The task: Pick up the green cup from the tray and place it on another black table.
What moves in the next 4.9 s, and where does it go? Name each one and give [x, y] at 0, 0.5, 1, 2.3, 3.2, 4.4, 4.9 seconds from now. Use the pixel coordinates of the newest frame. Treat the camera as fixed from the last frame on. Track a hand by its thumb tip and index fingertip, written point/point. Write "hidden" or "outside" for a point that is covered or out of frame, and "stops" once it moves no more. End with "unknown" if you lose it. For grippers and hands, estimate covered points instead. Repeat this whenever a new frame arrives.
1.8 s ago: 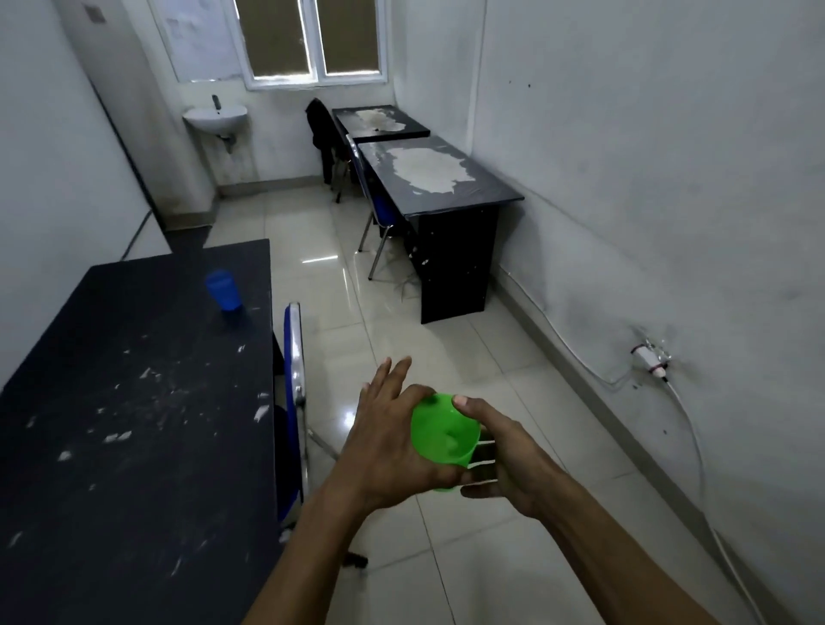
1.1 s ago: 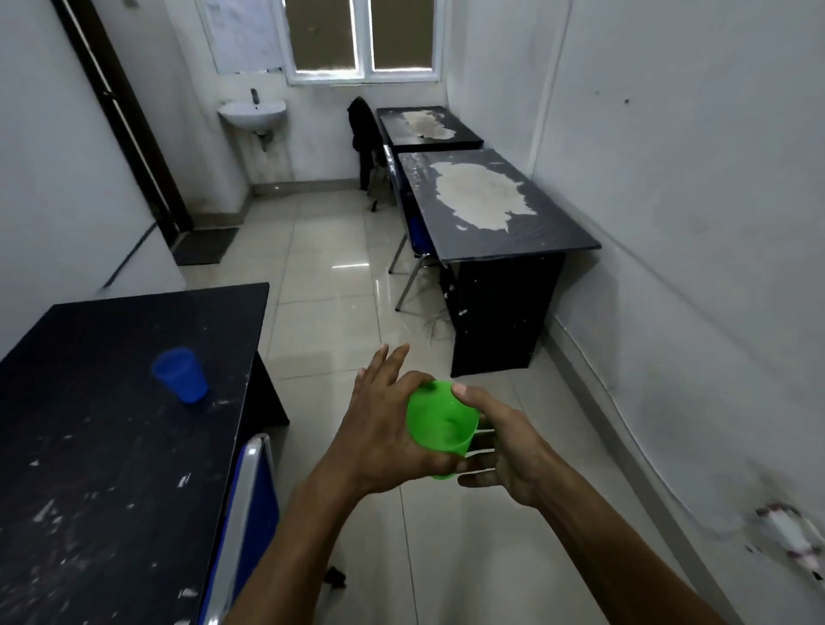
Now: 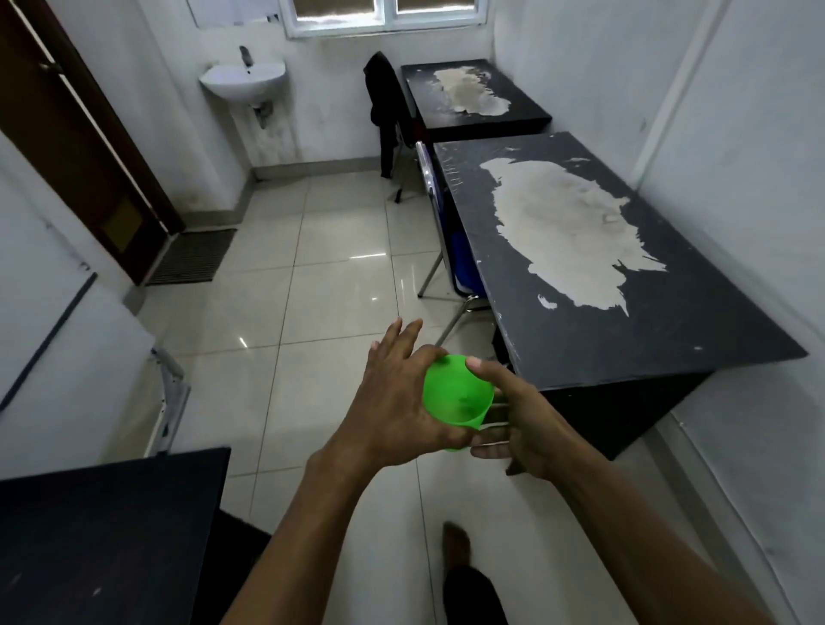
green plastic cup: [456, 393] [465, 241] [485, 193] [550, 182] [552, 201] hidden [543, 174]
left hand: [478, 438]/[449, 350] [476, 257]/[463, 220] [487, 209]/[487, 185] [539, 205]/[561, 198] [537, 222]/[560, 220] [553, 218]/[593, 203] [570, 300]/[639, 296]
right hand: [466, 370]/[457, 399] [471, 221]/[464, 254] [490, 180]/[483, 213] [562, 187]/[553, 211] [578, 214]/[560, 229] [587, 223]/[577, 238] [583, 344]/[587, 360]

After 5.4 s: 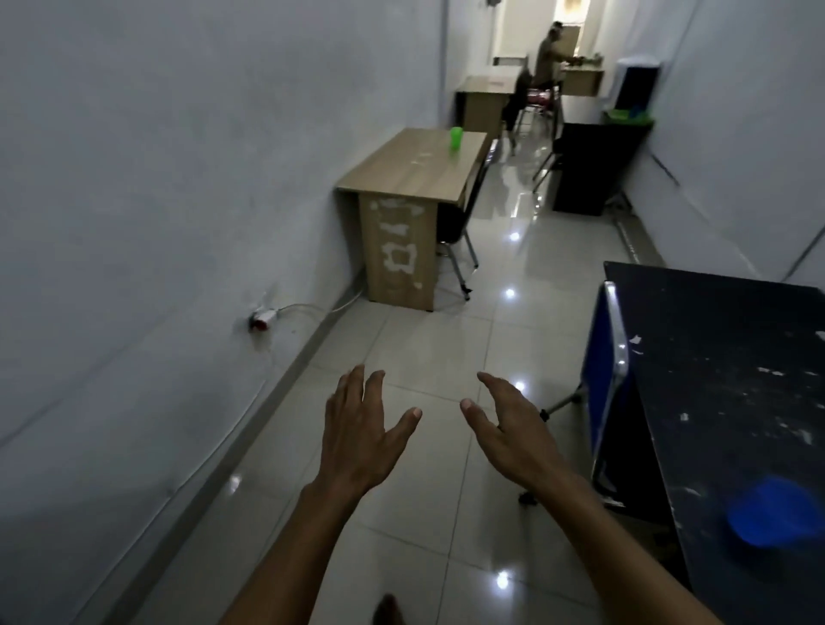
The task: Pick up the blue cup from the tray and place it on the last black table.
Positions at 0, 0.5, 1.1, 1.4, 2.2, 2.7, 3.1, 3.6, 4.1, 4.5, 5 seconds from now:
left hand: [416, 405]/[381, 366] [476, 260]/[461, 237] [532, 182]/[522, 173] [541, 168]/[530, 161] [572, 123]/[565, 118] [587, 106]/[580, 103] [588, 90]/[584, 86] [605, 84]/[601, 81] [619, 86]/[615, 83] [623, 92]/[619, 89] [621, 103]/[619, 100]
right hand: [465, 399]/[481, 368] [515, 250]/[536, 232] [557, 181]/[573, 172] [561, 161]/[576, 153] [587, 123]/[599, 119] [598, 105]/[607, 101] [600, 91]/[609, 88] [613, 86]/[622, 84] [627, 87]/[635, 86] [630, 92]/[638, 92] [628, 104]/[640, 103]

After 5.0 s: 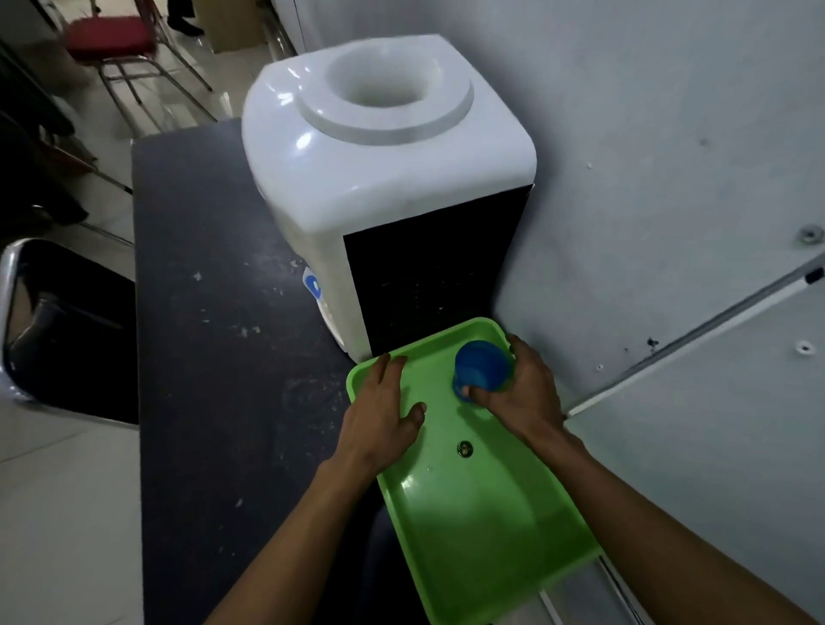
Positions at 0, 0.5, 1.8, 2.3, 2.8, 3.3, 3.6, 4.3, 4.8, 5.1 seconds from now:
blue plastic cup: [480, 370] [478, 369] [623, 502] outside hidden hidden hidden hidden hidden hidden
left hand: [425, 403]/[402, 354] [426, 396]/[409, 351] [568, 417]/[572, 470] outside unknown
right hand: [461, 392]/[505, 337] [454, 391]/[482, 347] [578, 558]/[676, 479] unknown

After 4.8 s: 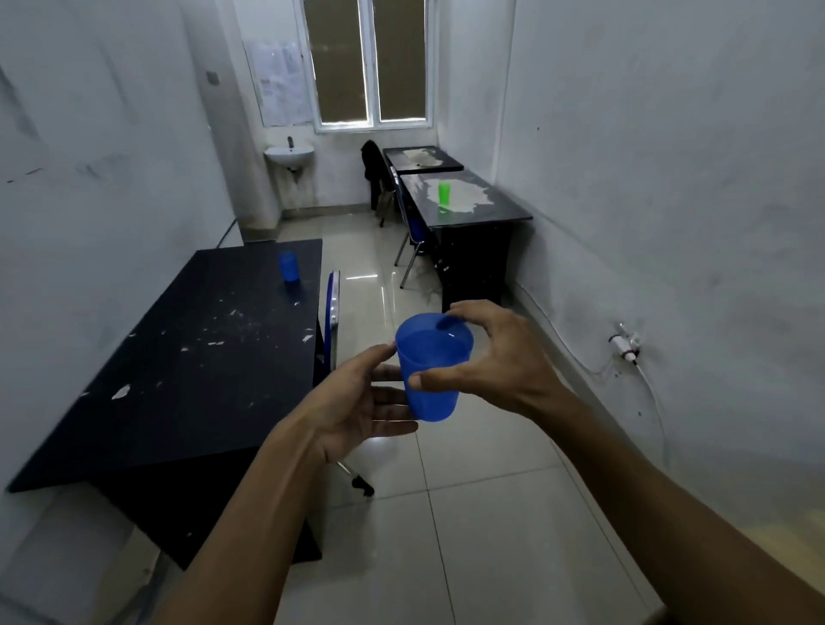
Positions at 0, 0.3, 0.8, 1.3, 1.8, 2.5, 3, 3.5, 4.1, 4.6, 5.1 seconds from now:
blue plastic cup: [433, 362] [430, 286] [421, 219] [419, 186] [402, 175] [383, 158] [371, 148] [355, 141] [351, 134] [358, 130] [375, 128]
left hand: [397, 346]/[418, 376] [405, 275]/[421, 302] [405, 212]/[414, 231] [406, 183]/[413, 198] [392, 171]/[397, 183] [375, 155]/[380, 165] [363, 146]/[367, 154] [349, 140]/[353, 147] [346, 133]/[349, 140] [355, 128]/[358, 136] [374, 127]/[375, 133]
right hand: [413, 379]/[438, 316] [416, 291]/[433, 251] [413, 215]/[422, 201] [416, 182]/[416, 174] [400, 173]/[400, 166] [381, 154]/[381, 152] [368, 144]/[370, 143] [352, 137]/[355, 137] [347, 130]/[351, 130] [354, 128]/[360, 126] [369, 125]/[377, 124]

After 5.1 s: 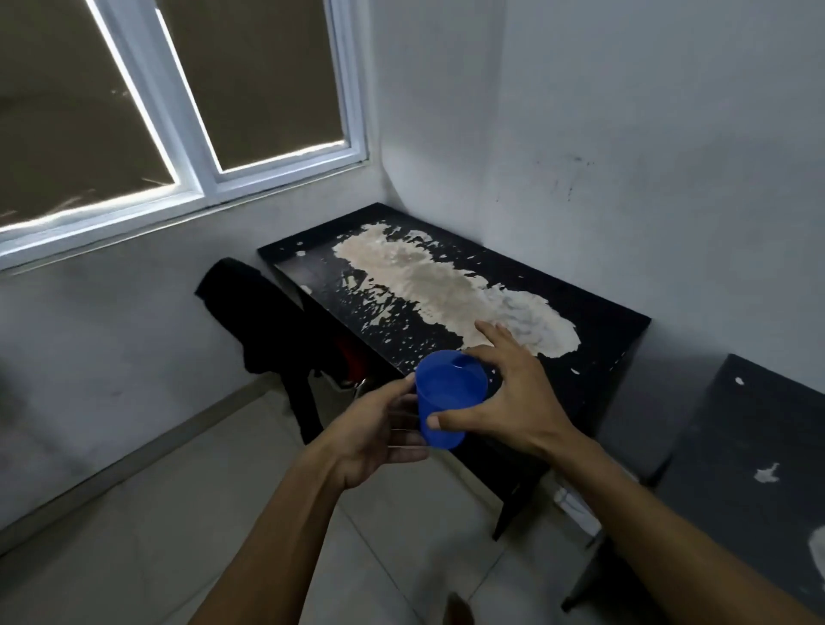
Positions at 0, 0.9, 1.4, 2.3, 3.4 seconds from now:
blue plastic cup: [449, 394] [462, 244] [452, 246] [435, 291] [432, 290]
left hand: [418, 373]/[437, 407] [443, 238]/[453, 253] [440, 238]/[447, 253] [428, 286]/[434, 295] [427, 284]/[432, 295]
right hand: [434, 424]/[447, 354] [446, 248]/[466, 224] [433, 243]/[463, 231] [417, 285]/[445, 283] [412, 292]/[448, 286]

